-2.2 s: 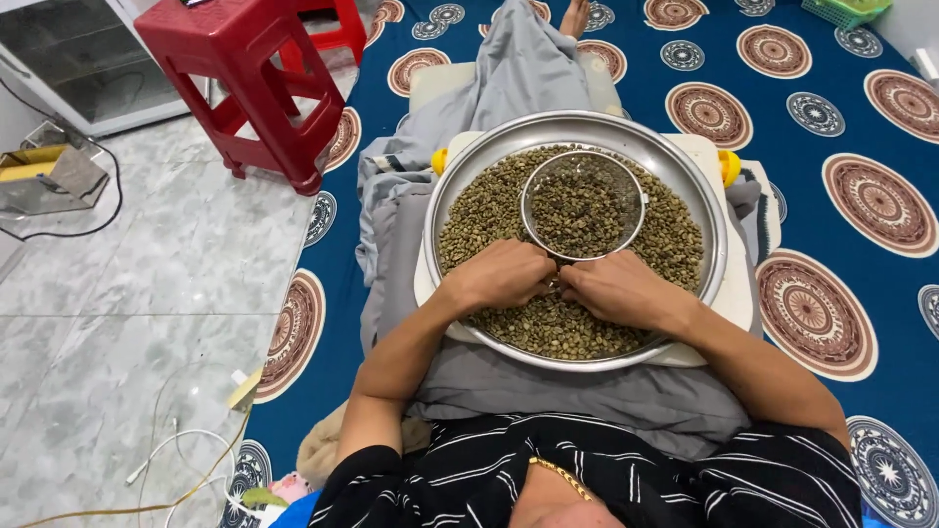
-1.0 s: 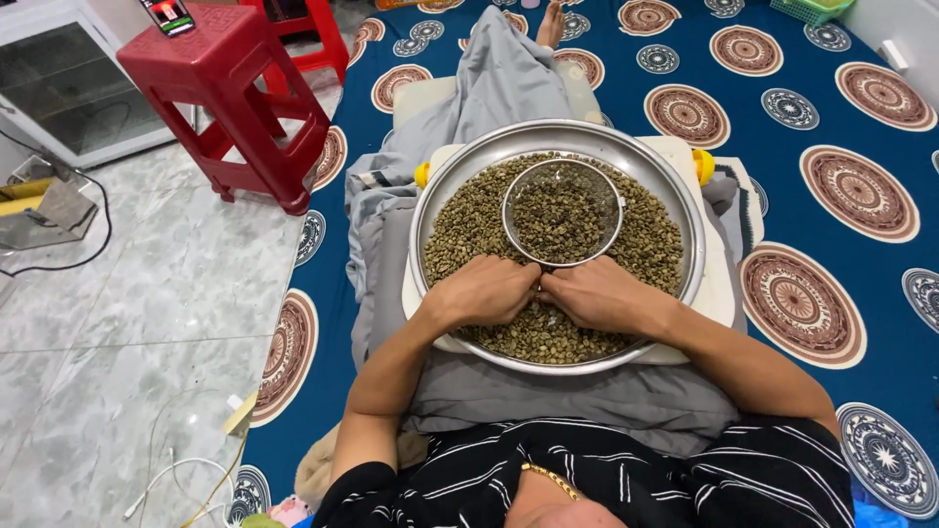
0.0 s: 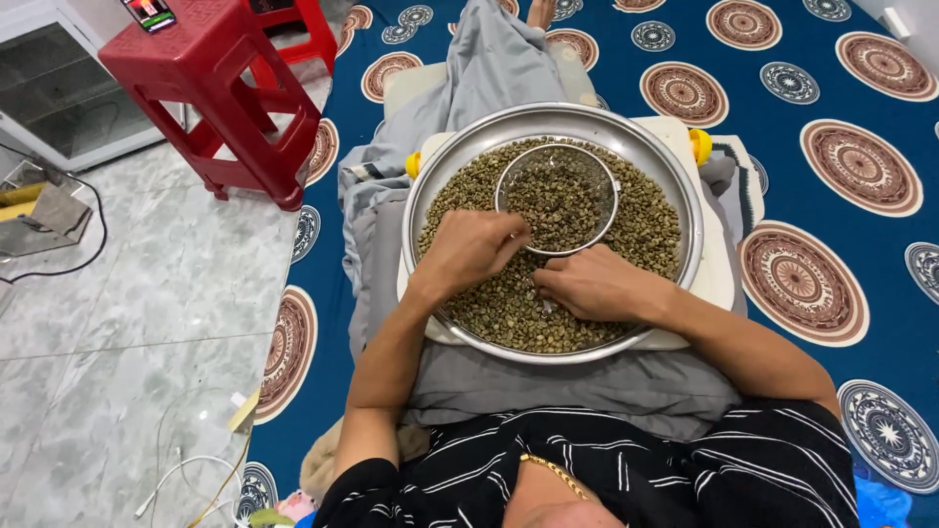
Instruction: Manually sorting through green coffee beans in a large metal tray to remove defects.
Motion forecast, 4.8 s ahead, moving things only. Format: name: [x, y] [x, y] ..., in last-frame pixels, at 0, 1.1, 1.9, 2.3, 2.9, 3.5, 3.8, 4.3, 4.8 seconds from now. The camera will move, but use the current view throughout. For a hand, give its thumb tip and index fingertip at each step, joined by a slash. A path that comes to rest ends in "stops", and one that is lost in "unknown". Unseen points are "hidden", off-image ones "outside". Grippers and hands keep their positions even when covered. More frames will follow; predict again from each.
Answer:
left hand: [521, 238]/[520, 238] [512, 277]/[518, 277] [525, 285]/[521, 284] [521, 286]/[518, 268] [527, 271]/[531, 268] [526, 248]/[535, 255] [518, 269]/[524, 270] [520, 274]/[527, 274] [523, 260]/[532, 258]
right hand: [546, 292]/[554, 288] [556, 268]/[562, 266] [561, 287]/[563, 281] [552, 301]/[560, 285] [557, 279]/[556, 270] [557, 281]/[566, 278] [559, 219]/[564, 215] [571, 283]/[565, 286] [559, 277]/[556, 270]

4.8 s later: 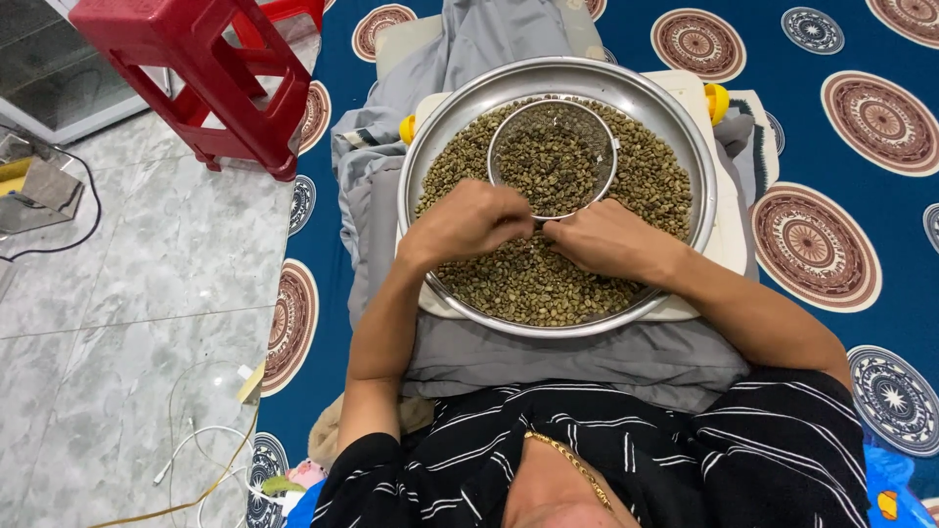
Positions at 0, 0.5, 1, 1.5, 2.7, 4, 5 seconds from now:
left hand: [524, 226]/[533, 223] [520, 258]/[529, 247] [530, 222]/[536, 221] [514, 248]/[521, 248] [528, 234]/[534, 228] [515, 247]/[521, 247] [521, 256]/[522, 255]
right hand: [563, 242]/[560, 235] [570, 184]/[559, 167] [574, 232]/[565, 228] [571, 245]/[574, 241] [576, 243]/[572, 244] [555, 234]/[549, 233] [569, 181]/[564, 169]

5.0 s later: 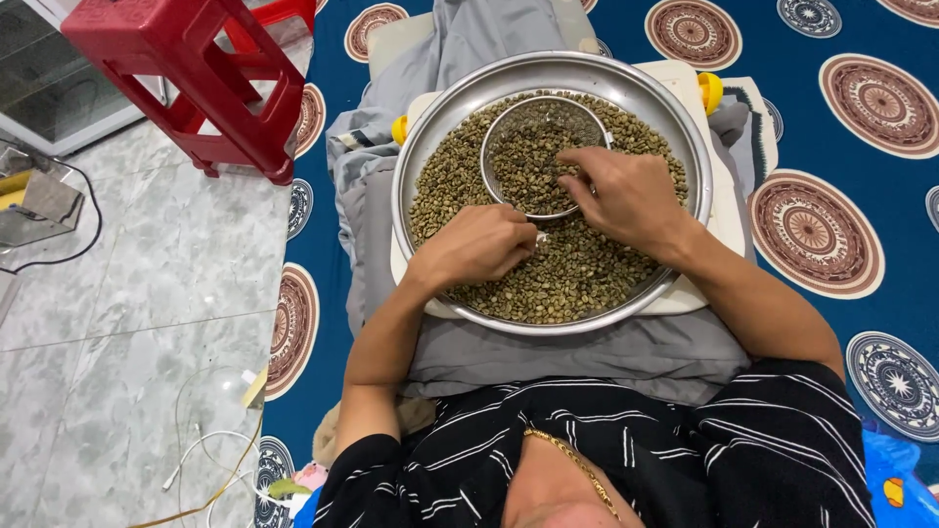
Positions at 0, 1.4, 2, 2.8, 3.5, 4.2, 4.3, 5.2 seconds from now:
left hand: [521, 251]/[522, 250] [518, 267]/[515, 259] [511, 258]/[516, 252] [523, 183]/[536, 172] [510, 236]/[517, 236] [534, 273]/[543, 266] [531, 269]/[538, 265] [517, 242]/[522, 241]
right hand: [568, 174]/[562, 161] [552, 205]/[547, 199] [548, 245]/[539, 238] [562, 177]/[560, 171] [544, 253]/[543, 249] [563, 231]/[562, 228] [562, 230]/[561, 227] [556, 266]/[552, 269]

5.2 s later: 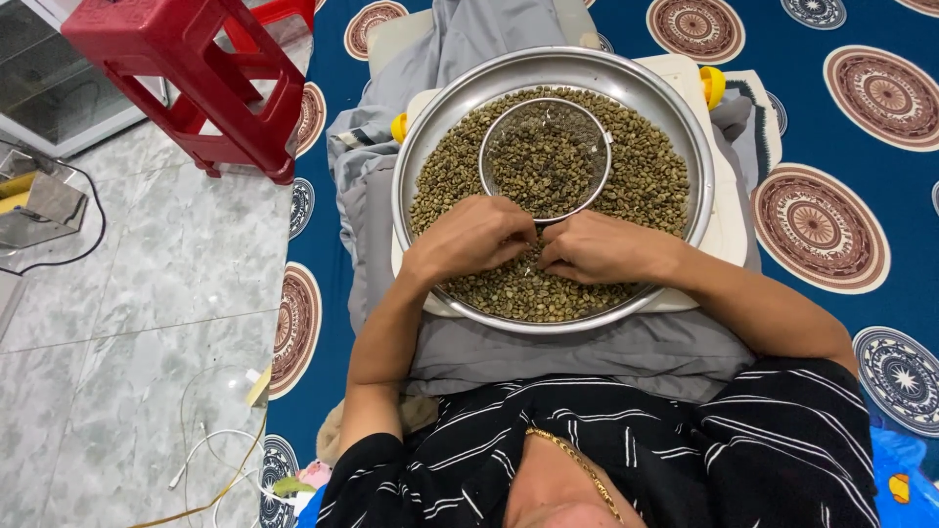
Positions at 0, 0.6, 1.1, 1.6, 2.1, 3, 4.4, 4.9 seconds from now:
left hand: [518, 243]/[523, 243] [517, 270]/[529, 250] [514, 233]/[519, 237] [515, 244]/[522, 247] [522, 265]/[522, 250] [514, 197]/[531, 184] [518, 253]/[521, 249] [516, 244]/[520, 244]
right hand: [557, 268]/[553, 270] [557, 206]/[548, 200] [559, 244]/[553, 247] [553, 254]/[552, 247] [557, 235]/[559, 228] [550, 245]/[546, 247] [554, 190]/[537, 165] [552, 262]/[548, 257]

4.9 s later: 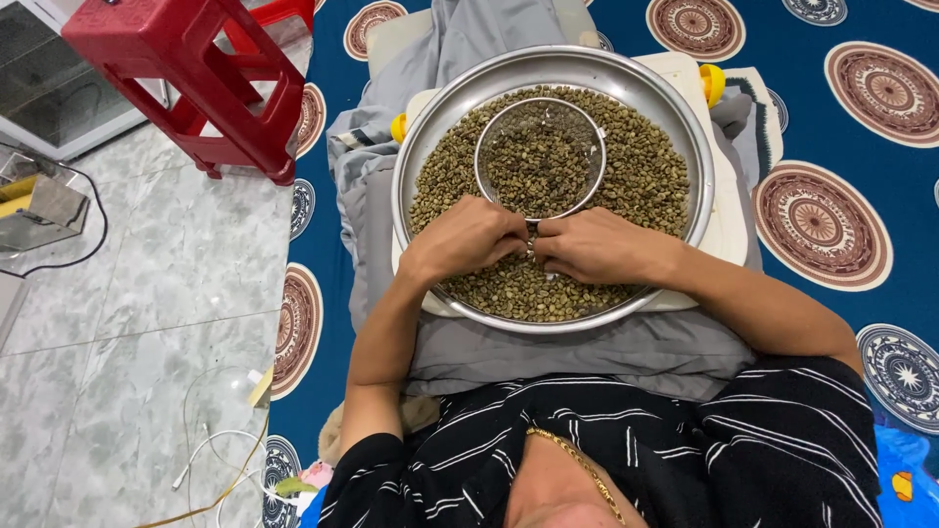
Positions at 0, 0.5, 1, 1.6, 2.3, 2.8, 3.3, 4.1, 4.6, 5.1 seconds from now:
small round metal mesh strainer: [540, 158] [540, 158] [540, 160] [559, 143] [553, 149] [550, 151] [544, 150] [538, 161] stops
left hand: [515, 244]/[520, 244] [527, 204]/[529, 202] [533, 252]/[537, 250] [520, 252]/[525, 247] [522, 234]/[523, 236] [518, 215]/[527, 210] [522, 260]/[525, 254] [524, 262]/[528, 263] [526, 253]/[527, 255] [538, 248]/[533, 248]
right hand: [552, 262]/[548, 257] [554, 223]/[552, 223] [563, 223]/[552, 213] [563, 201]/[562, 194] [568, 225]/[563, 224] [560, 244]/[555, 238] [564, 235]/[557, 220] [559, 176]/[552, 158] [568, 258]/[568, 257] [557, 188]/[552, 177]

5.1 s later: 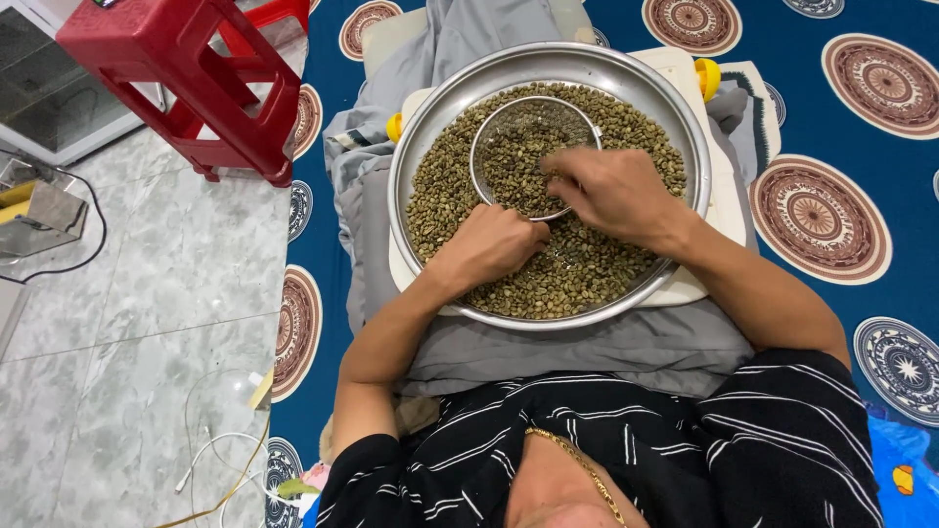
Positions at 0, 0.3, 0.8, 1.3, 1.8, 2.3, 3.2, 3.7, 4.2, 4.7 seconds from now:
left hand: [537, 244]/[532, 244] [531, 246]/[524, 247] [513, 189]/[522, 188] [520, 247]/[526, 247] [507, 251]/[520, 252] [520, 192]/[527, 194] [520, 254]/[513, 250] [512, 215]/[515, 215] [519, 255]/[520, 252] [511, 243]/[520, 245]
right hand: [555, 183]/[550, 172] [557, 216]/[561, 203] [554, 213]/[562, 202] [553, 245]/[518, 182] [554, 244]/[535, 238] [545, 254]/[541, 246] [555, 260]/[549, 254] [553, 226]/[554, 217] [561, 213]/[575, 206] [561, 252]/[545, 248]

